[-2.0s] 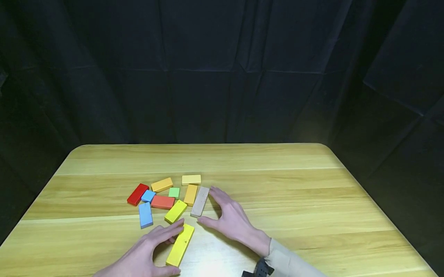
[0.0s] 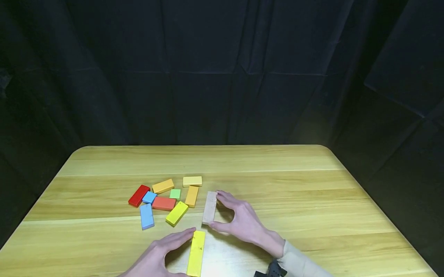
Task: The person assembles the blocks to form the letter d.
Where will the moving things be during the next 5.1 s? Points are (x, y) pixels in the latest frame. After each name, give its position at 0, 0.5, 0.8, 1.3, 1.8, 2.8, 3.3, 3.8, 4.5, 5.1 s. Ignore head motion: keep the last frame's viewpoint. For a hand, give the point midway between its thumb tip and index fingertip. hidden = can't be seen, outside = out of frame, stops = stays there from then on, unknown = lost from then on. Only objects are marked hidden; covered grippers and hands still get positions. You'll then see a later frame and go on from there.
long yellow block: (196, 254) (210, 256) (217, 256) (225, 255) (232, 254) (245, 248) (249, 245) stops
long gray block: (210, 208) (218, 209) (222, 210) (228, 211) (233, 210) (243, 207) stops
left hand: (204, 247) (217, 249) (223, 251) (231, 248) (238, 247) (252, 243) (255, 242) (255, 240) stops
right hand: (222, 206) (230, 208) (235, 208) (239, 209) (244, 207) (253, 203) (254, 204) (254, 203) (250, 207) (250, 212)

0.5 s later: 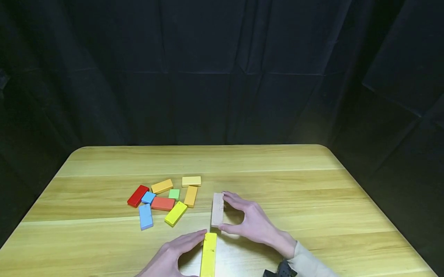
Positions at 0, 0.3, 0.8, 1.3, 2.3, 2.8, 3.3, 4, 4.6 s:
long yellow block: (209, 256) (216, 256) (224, 255) (231, 253) (244, 248) (248, 245) stops
long gray block: (217, 209) (221, 210) (227, 211) (232, 209) (242, 207) stops
left hand: (216, 249) (222, 250) (230, 247) (237, 246) (250, 243) (254, 241) (254, 239) stops
right hand: (229, 208) (234, 208) (238, 208) (243, 206) (252, 203) (253, 203) (253, 203) (249, 207) (249, 212)

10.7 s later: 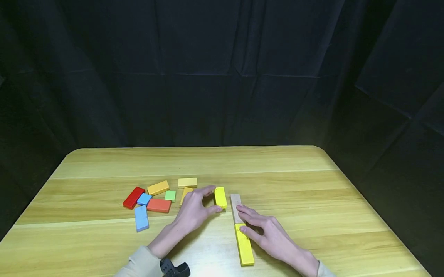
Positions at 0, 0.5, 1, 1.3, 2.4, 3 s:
short bright yellow block: (221, 198) (225, 191) (230, 187) (231, 185) stops
left hand: (227, 194) (232, 188) (237, 184) (238, 183) stops

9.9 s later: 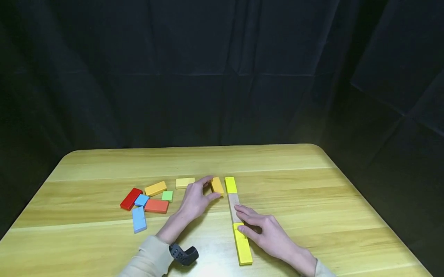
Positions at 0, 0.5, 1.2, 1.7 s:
orange block: (217, 187) (221, 181) (224, 171) hidden
left hand: (225, 182) (228, 177) (231, 167) unknown

